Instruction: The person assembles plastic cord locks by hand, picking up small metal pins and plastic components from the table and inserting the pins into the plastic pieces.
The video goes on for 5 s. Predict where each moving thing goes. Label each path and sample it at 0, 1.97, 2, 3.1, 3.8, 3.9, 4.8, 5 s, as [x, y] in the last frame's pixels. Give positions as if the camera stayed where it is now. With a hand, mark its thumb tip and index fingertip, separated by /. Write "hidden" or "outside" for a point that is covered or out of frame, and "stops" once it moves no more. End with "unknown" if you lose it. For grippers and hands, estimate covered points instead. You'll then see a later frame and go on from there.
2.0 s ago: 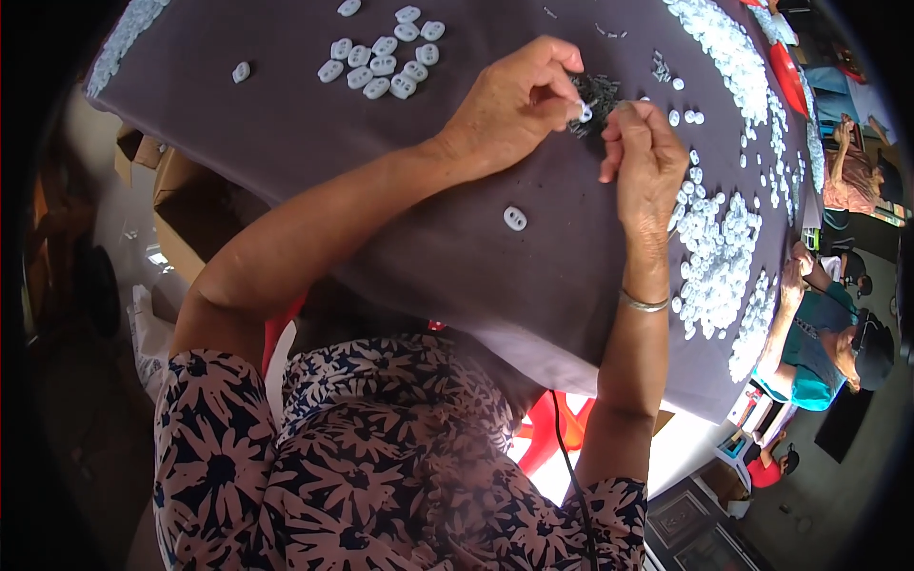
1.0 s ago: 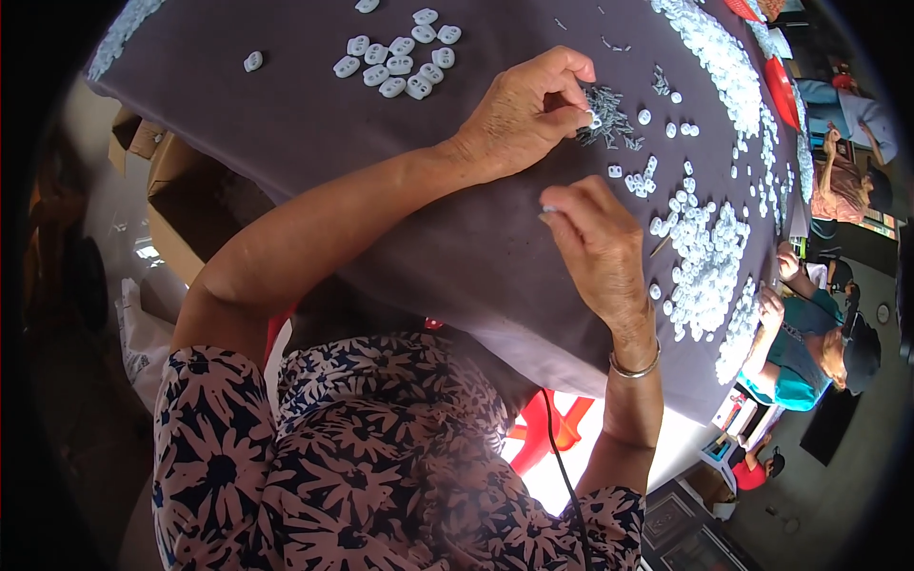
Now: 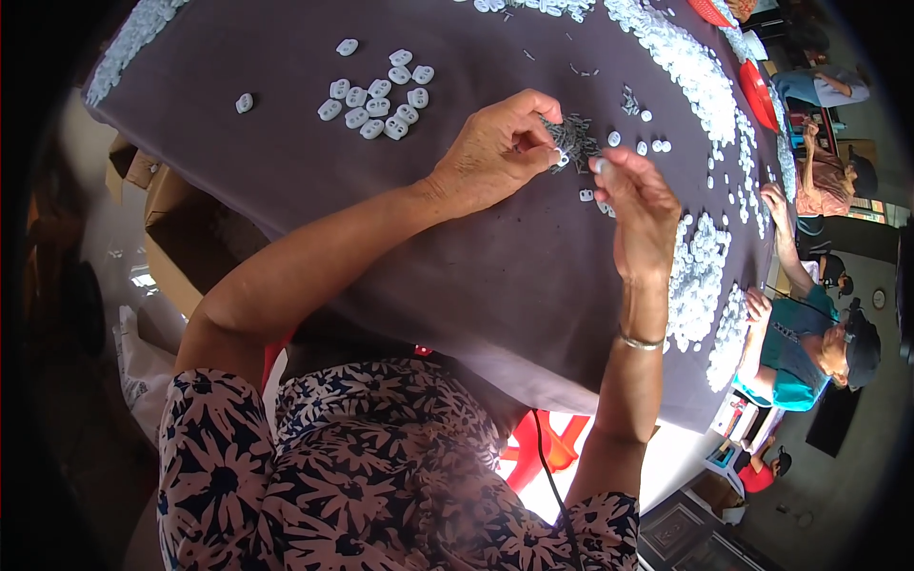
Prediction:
white oval cord lock housing: [600, 166] [555, 152] [556, 152] [561, 166] [548, 175] [547, 173] [545, 156] [472, 117]
left hand: [552, 155]/[557, 127] [546, 158]/[543, 156] [546, 157]/[543, 155] [553, 158]/[560, 131] [548, 165]/[575, 142] [548, 165]/[575, 143] [539, 151]/[554, 142] [466, 103]/[480, 98]
right hand: [603, 169]/[605, 156] [563, 155]/[564, 145] [562, 155]/[563, 145] [546, 167]/[563, 148] [528, 176]/[556, 182] [529, 177]/[553, 181] [524, 171]/[565, 175] [516, 175]/[550, 193]

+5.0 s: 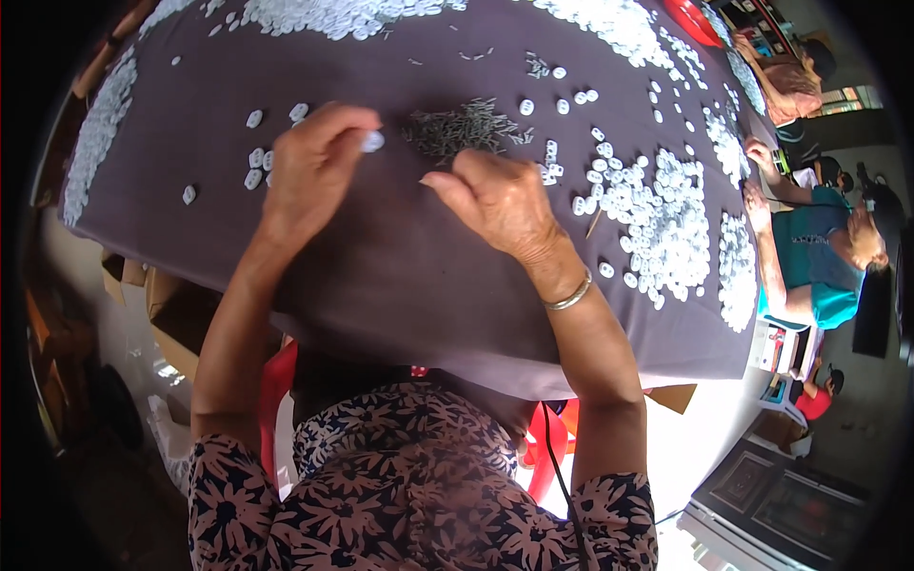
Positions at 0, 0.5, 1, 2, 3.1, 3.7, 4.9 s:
left hand: [361, 132]/[372, 122] [381, 118]/[382, 122] [399, 128]/[388, 172] [434, 158]/[433, 109] [428, 165]/[441, 133] [427, 172]/[433, 141] [440, 165]/[438, 140]
right hand: [430, 179]/[470, 184] [594, 104]/[586, 131] [598, 132]/[603, 132] [450, 166]/[449, 145] [442, 170]/[452, 170] [435, 179]/[447, 181] [540, 127]/[537, 120]

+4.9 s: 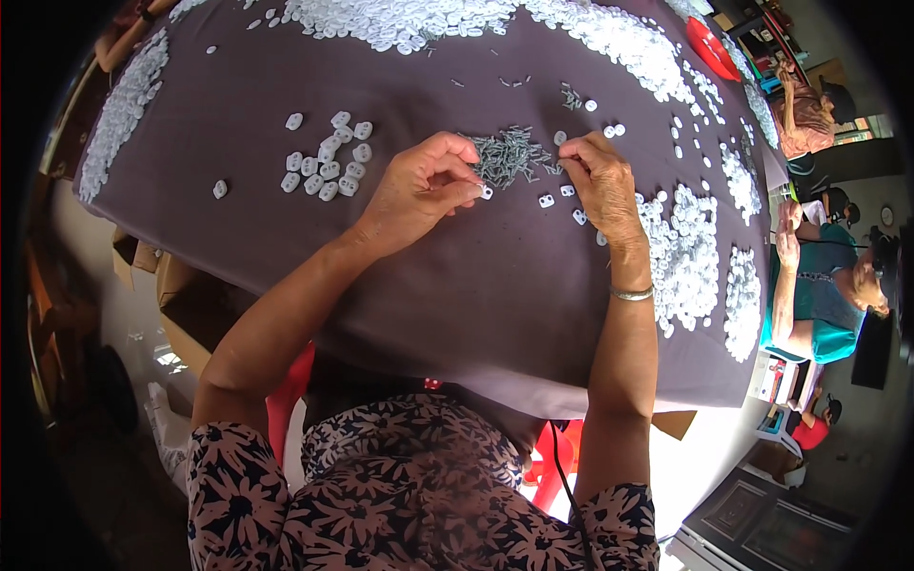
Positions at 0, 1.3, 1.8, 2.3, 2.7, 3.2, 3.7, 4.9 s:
small white plastic plunger: [486, 193] [494, 196] [494, 199] [490, 195] [479, 193] [482, 193] [479, 166] [499, 184]
small metal pin: [558, 160] [498, 182] [495, 187] [489, 187] hidden hidden hidden hidden
left hand: [478, 187]/[477, 163] [485, 195]/[486, 156] [484, 195]/[487, 156] [478, 191]/[478, 164] [473, 190]/[468, 167] [473, 185]/[471, 141] [470, 164]/[458, 126] [489, 178]/[485, 143]
right hand: [571, 157]/[568, 150] [510, 184]/[498, 162] [506, 186]/[491, 164] [499, 183]/[492, 161] [490, 178]/[487, 158] [548, 146]/[541, 136] [625, 143]/[588, 174] [555, 134]/[562, 131]

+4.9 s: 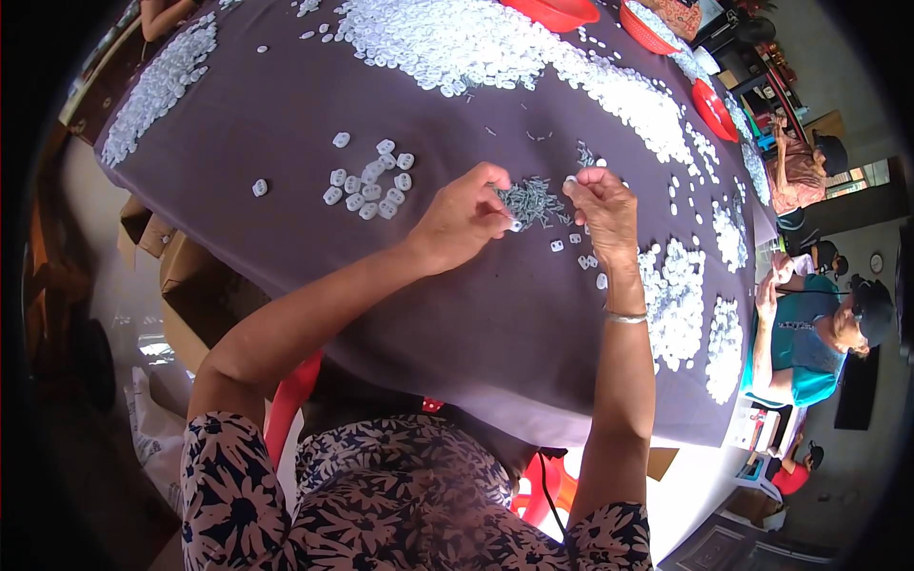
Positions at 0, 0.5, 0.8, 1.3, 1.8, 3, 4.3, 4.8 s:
small white plastic plunger: [516, 226] [544, 236] [543, 237] [546, 237] [547, 236] [547, 234] [546, 228] [547, 219]
white oval cord lock housing: [570, 183] [562, 213] [554, 220] [556, 222] [556, 221] [552, 220] stops
left hand: [507, 220]/[507, 188] [538, 231]/[541, 198] [537, 230]/[541, 196] [536, 230]/[542, 197] [538, 232]/[541, 198] [536, 228]/[540, 199] [539, 221]/[533, 189] [548, 225]/[543, 183]
right hand: [567, 186]/[572, 183] [570, 210]/[565, 205] [558, 218]/[556, 211] [561, 217]/[560, 210] [564, 216]/[561, 210] [556, 220]/[556, 211] [543, 231]/[549, 216] [547, 227]/[554, 207]

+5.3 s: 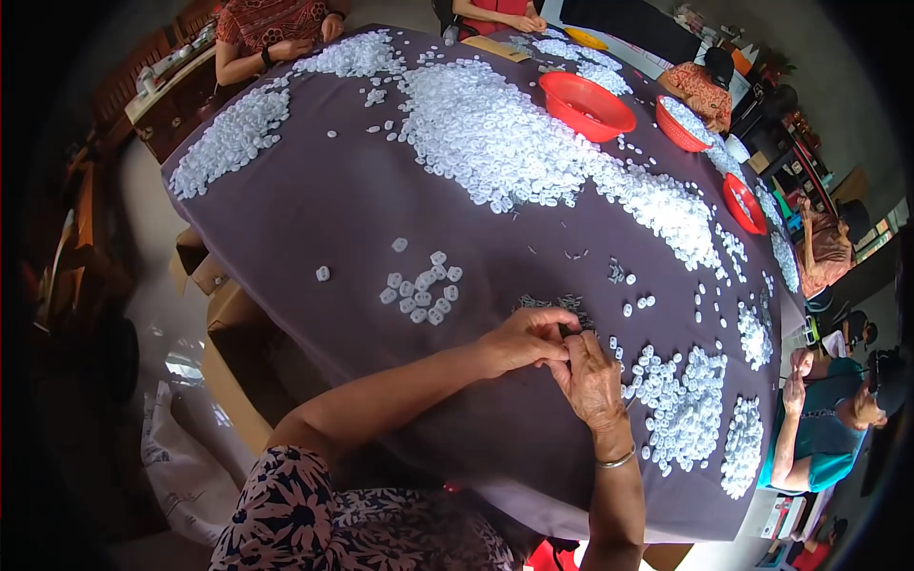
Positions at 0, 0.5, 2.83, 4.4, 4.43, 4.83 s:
left hand: [568, 351]/[581, 330] [561, 350]/[579, 333] [434, 266]/[441, 261] [512, 274]/[511, 276] [514, 277]/[512, 279] [531, 291]/[526, 290]
right hand: [552, 355]/[568, 344] [544, 358]/[566, 360] [479, 397]/[500, 381] [653, 336]/[651, 340] [642, 342]/[644, 341] [618, 350]/[625, 346]

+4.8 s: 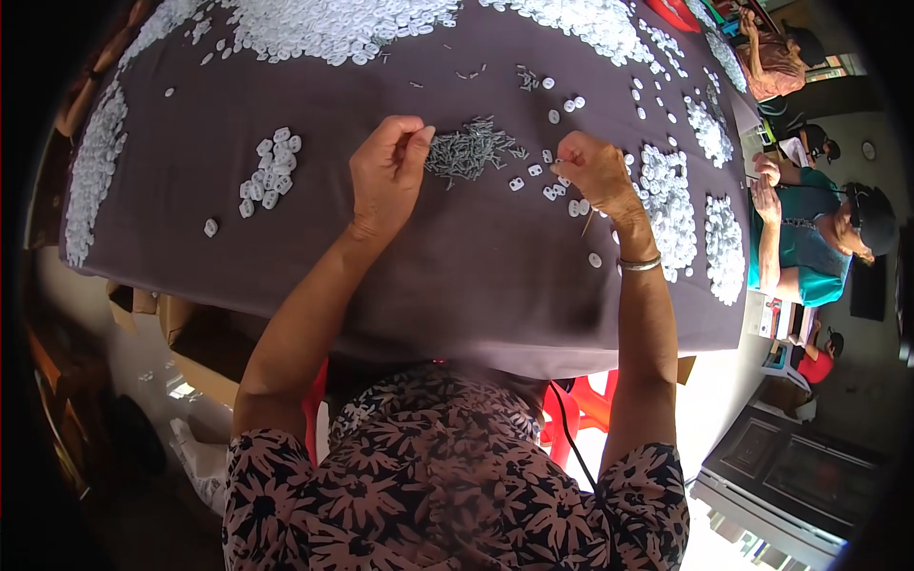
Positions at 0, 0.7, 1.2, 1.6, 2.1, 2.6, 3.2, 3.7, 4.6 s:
small white plastic plunger: hidden [455, 148] [454, 157] [456, 164] [426, 127] [450, 136] [468, 148] [471, 155] [452, 151]
small metal pin: hidden hidden hidden hidden hidden [500, 165] [481, 139] [472, 146] hidden
left hand: [429, 132]/[424, 133] [451, 155]/[446, 110] [445, 158]/[446, 119] [446, 164]/[456, 147] [425, 128]/[418, 106] [444, 136]/[436, 115] [464, 152]/[459, 122] [466, 154]/[456, 120] [449, 152]/[447, 153]
right hand: [558, 166]/[564, 160] [463, 148]/[461, 144] [456, 155]/[459, 155] [456, 159]/[459, 161] [569, 120]/[570, 120] [508, 165]/[512, 159] [491, 137]/[485, 135] [481, 140]/[474, 134] [459, 141]/[464, 141]

